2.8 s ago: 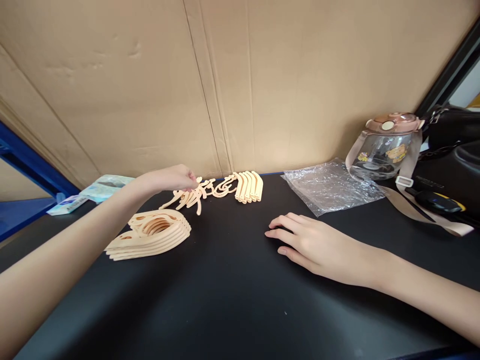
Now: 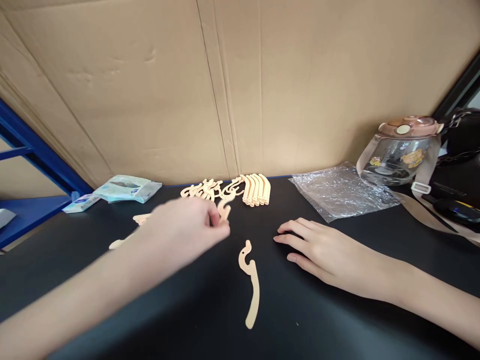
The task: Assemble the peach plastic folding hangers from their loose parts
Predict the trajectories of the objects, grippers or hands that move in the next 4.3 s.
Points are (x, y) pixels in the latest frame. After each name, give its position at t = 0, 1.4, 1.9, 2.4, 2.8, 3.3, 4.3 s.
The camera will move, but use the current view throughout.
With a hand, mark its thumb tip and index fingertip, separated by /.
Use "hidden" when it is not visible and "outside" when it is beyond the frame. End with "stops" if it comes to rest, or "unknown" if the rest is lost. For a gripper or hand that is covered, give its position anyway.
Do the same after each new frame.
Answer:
peach notched hanger end piece: (255, 281) (255, 281) (255, 281) (255, 281) (254, 277) (251, 276) (246, 259)
peach notched hanger end piece: (223, 212) (244, 272) (244, 272) (244, 272) (242, 278) (242, 279) (239, 258)
peach hanger hook: hidden hidden hidden hidden hidden (230, 189) (244, 206)
right hand: (291, 255)/(275, 244) (288, 253)/(272, 242) (287, 252)/(272, 242) (283, 244)/(268, 233) (242, 200)/(243, 199) (233, 187)/(237, 191) (253, 209)/(250, 209)

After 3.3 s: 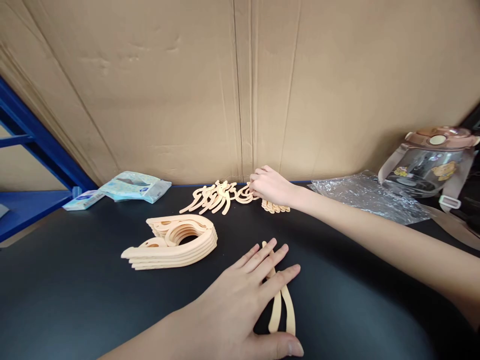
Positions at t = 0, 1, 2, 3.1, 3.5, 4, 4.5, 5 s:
peach notched hanger end piece: (286, 294) (281, 273) (287, 285) stops
peach notched hanger end piece: (277, 297) (270, 272) hidden (262, 278) stops
peach hanger hook: (249, 191) (283, 213) (270, 265) stops
left hand: outside/(300, 268) (297, 315)/(262, 222) unknown
right hand: (254, 190)/(257, 193) (298, 218)/(289, 217) (304, 249)/(284, 245) (298, 231)/(286, 211) (299, 227)/(292, 212) (299, 225)/(291, 214) (300, 223)/(295, 211) (299, 223)/(293, 205)

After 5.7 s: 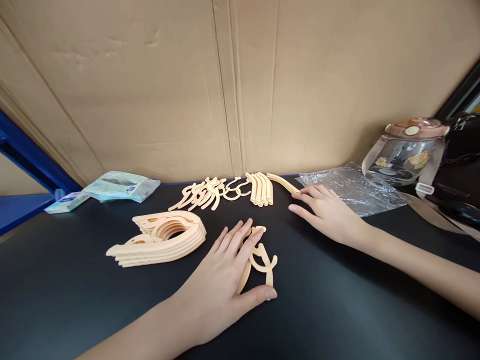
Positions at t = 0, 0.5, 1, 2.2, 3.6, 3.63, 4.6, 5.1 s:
peach notched hanger end piece: (269, 274) (274, 283) (278, 293) stops
peach notched hanger end piece: (246, 272) (251, 283) (265, 268) (251, 283) stops
peach hanger hook: (252, 257) (258, 274) (265, 285) (265, 285) (265, 285) (265, 285) (264, 286) (269, 238)
peach curved hanger arm: (283, 183) (309, 218) (283, 242) (268, 239) (273, 238) (273, 237) stops
peach curved hanger arm: (286, 181) (312, 213) (285, 237) (269, 219) (274, 232) (273, 232) (279, 228) (279, 228)
left hand: (271, 290)/(265, 231) (276, 313)/(275, 243) (278, 307)/(276, 242) (238, 243)/(250, 218) (245, 243)/(254, 232) (245, 243)/(254, 233) (251, 248)/(253, 252) (249, 249)/(255, 257)
right hand: (291, 207)/(292, 198) (339, 275)/(326, 241) (322, 291)/(300, 255) (295, 220)/(289, 220) (293, 236)/(289, 236) (293, 235)/(290, 236) (290, 264)/(289, 265) (296, 238)/(297, 248)

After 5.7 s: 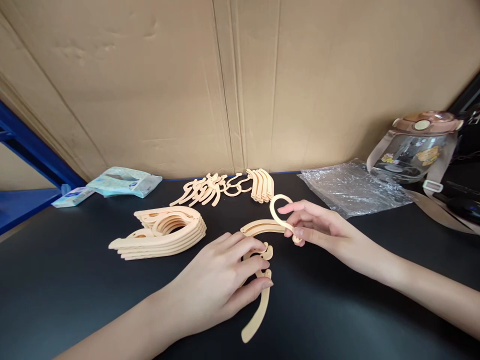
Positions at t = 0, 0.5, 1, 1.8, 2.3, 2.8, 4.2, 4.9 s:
peach notched hanger end piece: (265, 293) (250, 293) stops
peach notched hanger end piece: (259, 256) (248, 265) (235, 281) stops
peach hanger hook: (277, 215) (280, 215) (290, 206) (288, 209) (287, 209) (286, 216) (287, 220) (252, 203)
peach curved hanger arm: (269, 229) (269, 229) (276, 230) (284, 274) (236, 290) (250, 268) (250, 268) (231, 266)
left hand: (267, 277)/(268, 274) (250, 247)/(253, 251) (247, 242)/(239, 241) (254, 228)/(253, 230) (265, 241)/(263, 231) (262, 268)/(269, 261) (272, 270)/(282, 257) (249, 246)/(244, 242)
right hand: (293, 227)/(278, 216) (287, 242)/(289, 243) (293, 219)/(287, 217) (293, 219)/(290, 220) (290, 225)/(292, 225) (286, 233)/(288, 233) (282, 241)/(283, 225) (291, 230)/(278, 218)

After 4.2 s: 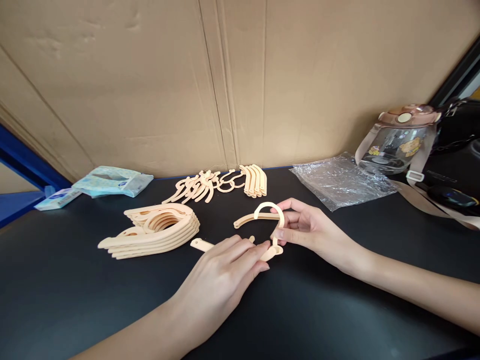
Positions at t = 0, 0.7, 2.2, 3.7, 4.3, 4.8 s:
peach hanger hook: (277, 212) (244, 197) (246, 205) (244, 202) (263, 218) (258, 237)
peach curved hanger arm: (240, 258) (221, 257) (216, 278) (221, 275) (241, 293) (271, 301)
peach curved hanger arm: (263, 216) (267, 216) (273, 240) (280, 242) (261, 206) (266, 229)
left hand: (262, 260)/(272, 247) (240, 238)/(236, 235) (250, 230)/(258, 228) (254, 235)/(259, 229) (271, 263)/(272, 286) (285, 314)/(286, 292)
right hand: (271, 232)/(274, 216) (282, 222)/(269, 211) (276, 239)/(281, 242) (281, 227)/(282, 224) (283, 243)/(266, 215) (281, 253)/(266, 240)

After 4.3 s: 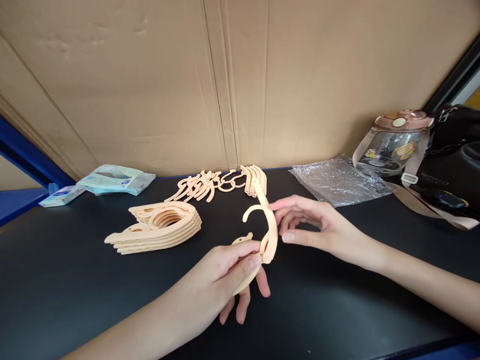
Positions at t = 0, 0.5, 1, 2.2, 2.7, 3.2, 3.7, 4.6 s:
peach notched hanger end piece: (236, 281) (236, 281) (236, 281) (242, 268) (240, 266) (239, 263) (252, 274) (263, 275)
peach hanger hook: (264, 215) (259, 233) (277, 217) (280, 219) (279, 224) (277, 226) hidden hidden
peach curved hanger arm: (244, 282) (271, 290) (277, 253) (289, 244) (293, 247) (292, 249) (292, 258) (292, 260)
peach curved hanger arm: (263, 203) (267, 225) (282, 213) (280, 213) (274, 217) (267, 221) (262, 231) (260, 243)
left hand: (271, 255)/(272, 278) (284, 303)/(285, 284) (254, 255)/(266, 251) (260, 277)/(251, 247) (253, 261)/(249, 270) (262, 258)/(251, 260) (268, 272)/(251, 283) (264, 272)/(254, 274)
right hand: (282, 238)/(267, 212) (281, 247)/(266, 235) (296, 221)/(278, 217) (280, 262)/(266, 245) (284, 267)/(274, 260) (285, 269)/(273, 261) (283, 280)/(275, 270) (274, 284)/(276, 275)

